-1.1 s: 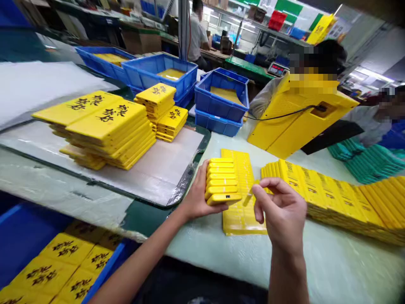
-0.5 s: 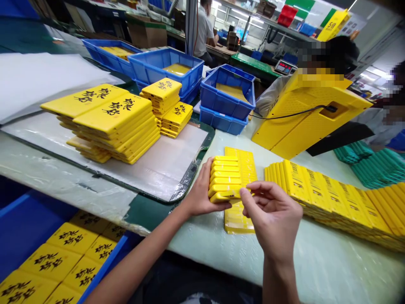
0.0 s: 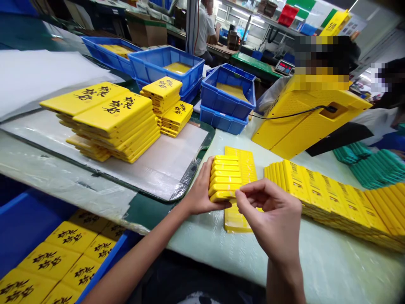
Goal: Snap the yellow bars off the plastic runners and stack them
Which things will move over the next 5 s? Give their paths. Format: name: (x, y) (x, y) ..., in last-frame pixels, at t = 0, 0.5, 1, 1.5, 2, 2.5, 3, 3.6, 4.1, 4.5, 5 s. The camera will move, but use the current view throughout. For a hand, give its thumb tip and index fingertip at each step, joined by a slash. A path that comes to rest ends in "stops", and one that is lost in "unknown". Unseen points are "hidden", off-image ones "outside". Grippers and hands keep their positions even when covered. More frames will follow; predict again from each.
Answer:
single yellow bar with black lettering: hidden hidden hidden hidden hidden hidden (247, 172) (245, 201) stops
left hand: (231, 207)/(214, 156) (232, 208)/(215, 157) (232, 208)/(214, 156) (232, 207)/(216, 156) (229, 206)/(214, 156) (230, 205)/(212, 157) (231, 199)/(216, 155) (229, 197)/(215, 157) (231, 198)/(215, 158) stops
right hand: (238, 193)/(239, 195) (237, 193)/(239, 163) (236, 194)/(234, 163) (249, 171)/(247, 162) (243, 178)/(246, 182) (246, 164)/(248, 168) (250, 154)/(251, 159) (221, 168)/(220, 169) (243, 153)/(242, 157) (247, 149)/(248, 154) (244, 148)/(244, 154)

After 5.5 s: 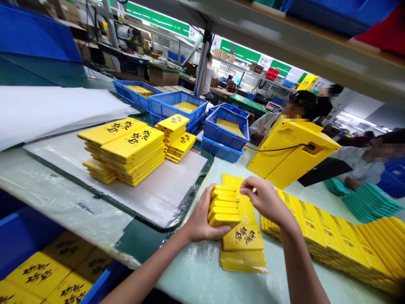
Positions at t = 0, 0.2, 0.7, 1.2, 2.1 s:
right hand: (242, 189)/(242, 194) (227, 182)/(225, 183) (251, 155)/(251, 159) unknown

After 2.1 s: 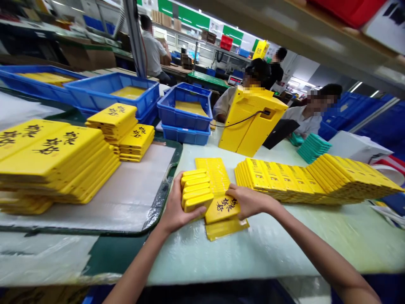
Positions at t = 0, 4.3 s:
stack of yellow bars: (196, 190) (329, 163)
left hand: (205, 207)/(186, 173) (289, 165)/(283, 161)
right hand: (238, 215)/(229, 202) (324, 165)/(334, 162)

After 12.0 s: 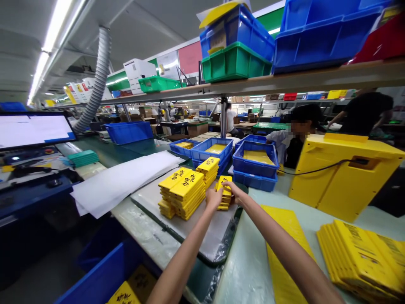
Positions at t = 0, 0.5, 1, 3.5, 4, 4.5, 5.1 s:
stack of yellow bars: (224, 190) (218, 203) (245, 242) (258, 236) (258, 240) (264, 235) (264, 235)
yellow sticker sheet: (292, 253) (292, 253) (292, 253) (292, 253) (292, 253) (292, 253) (297, 260)
left hand: (223, 188)/(221, 193) (219, 203)/(219, 207) (217, 227)/(243, 225) (255, 226)/(256, 215) unknown
right hand: (220, 180)/(217, 188) (212, 200)/(213, 202) (254, 232)/(239, 235) (248, 268)/(263, 231) (247, 268)/(267, 221) (268, 277)/(273, 242) outside

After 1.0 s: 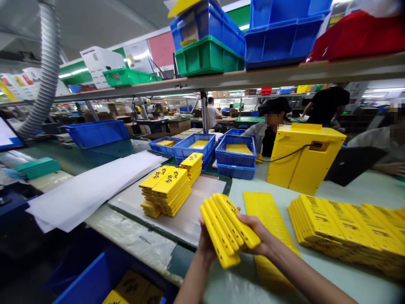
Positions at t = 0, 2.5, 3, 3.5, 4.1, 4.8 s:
stack of yellow bars: (228, 228) (240, 221) (240, 225) (243, 219) stops
left hand: (200, 220)/(226, 214) (236, 213)/(237, 204) unknown
right hand: (234, 218)/(222, 223) (233, 251)/(243, 216) (231, 251)/(247, 207) (250, 254)/(253, 224) (294, 275)/(287, 273) (314, 267)/(306, 262)

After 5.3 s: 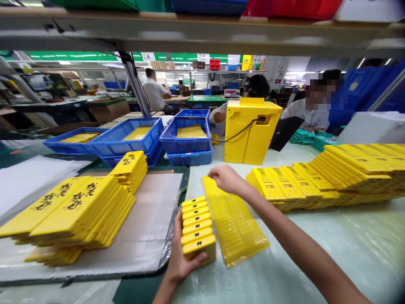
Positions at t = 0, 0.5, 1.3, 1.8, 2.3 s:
yellow sticker sheet: (233, 220) (232, 221) (226, 191) (226, 210) (233, 228)
left hand: (205, 252)/(185, 207) (202, 258)/(181, 211) (203, 261)/(181, 211) (200, 259)/(179, 212) (201, 257)/(178, 211)
right hand: (218, 182)/(210, 183) (222, 190)/(213, 182) (212, 156)/(210, 158) (256, 209)/(256, 207) (273, 247)/(271, 241)

